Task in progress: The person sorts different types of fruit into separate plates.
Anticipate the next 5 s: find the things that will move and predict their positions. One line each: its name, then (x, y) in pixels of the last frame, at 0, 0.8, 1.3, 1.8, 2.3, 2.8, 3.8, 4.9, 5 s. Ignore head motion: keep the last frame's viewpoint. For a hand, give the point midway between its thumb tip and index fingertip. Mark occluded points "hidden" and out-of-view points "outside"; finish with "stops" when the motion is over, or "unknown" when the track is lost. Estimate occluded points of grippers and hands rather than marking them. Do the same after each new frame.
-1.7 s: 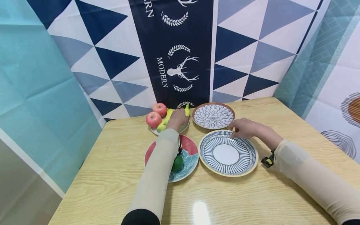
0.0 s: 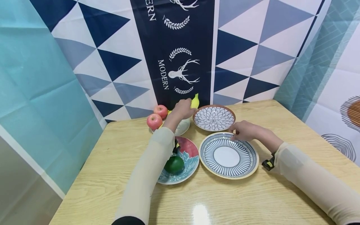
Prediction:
yellow banana: (193, 104) (209, 105) (220, 112) (230, 126) (234, 135) (238, 145) (233, 165) (231, 169) (231, 169)
left hand: (200, 107) (218, 104) (229, 112) (240, 127) (247, 135) (248, 147) (254, 163) (249, 168) (250, 168)

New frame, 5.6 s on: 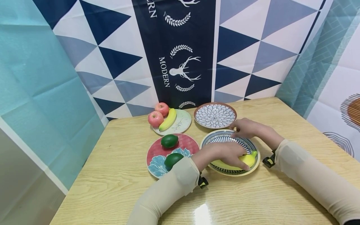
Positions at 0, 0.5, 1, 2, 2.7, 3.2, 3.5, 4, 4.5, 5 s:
yellow banana: (169, 121) (169, 121) (169, 121) hidden (171, 121) (172, 122) (172, 121) (175, 122) (177, 123) (179, 121)
left hand: (251, 166) (254, 156) (236, 132) (194, 109) (182, 112) (183, 115) (184, 116) (187, 116) (191, 115) (185, 112)

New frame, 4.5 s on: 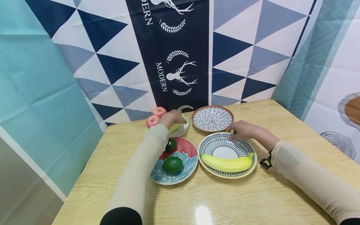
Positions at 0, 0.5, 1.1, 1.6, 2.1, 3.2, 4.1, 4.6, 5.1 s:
yellow banana: (174, 126) (177, 124) (179, 124) (179, 125) (180, 120) (199, 110) (219, 132) (223, 142) (227, 149)
left hand: (189, 118) (183, 115) (188, 120) (186, 121) (186, 120) (205, 113) (225, 136) (230, 144) (237, 150)

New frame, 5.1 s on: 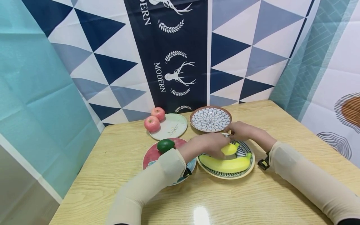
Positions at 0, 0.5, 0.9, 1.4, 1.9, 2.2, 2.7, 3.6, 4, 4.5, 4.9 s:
left hand: (235, 151) (238, 153) (238, 153) (239, 153) (239, 147) (239, 144) (235, 141) (197, 116) (171, 109) (161, 114) (159, 118)

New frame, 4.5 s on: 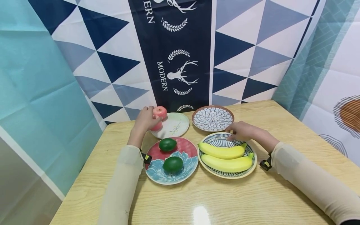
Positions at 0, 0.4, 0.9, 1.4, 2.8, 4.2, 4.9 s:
left hand: (164, 113) (161, 117) (163, 118) stops
right hand: (232, 139) (232, 139) (232, 139) (232, 139) (237, 125) (234, 112) (234, 113)

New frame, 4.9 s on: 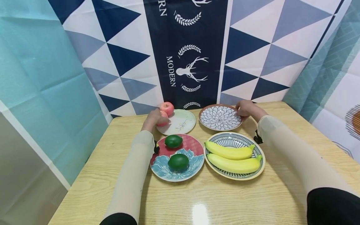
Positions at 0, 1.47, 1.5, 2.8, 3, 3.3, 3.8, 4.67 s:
red apple: (163, 119) (165, 118) (165, 118) (195, 108) (201, 108) (209, 110) (216, 112) (217, 113)
left hand: (171, 116) (174, 118) (174, 118) (203, 109) (210, 108) (218, 109) (225, 111) (226, 113)

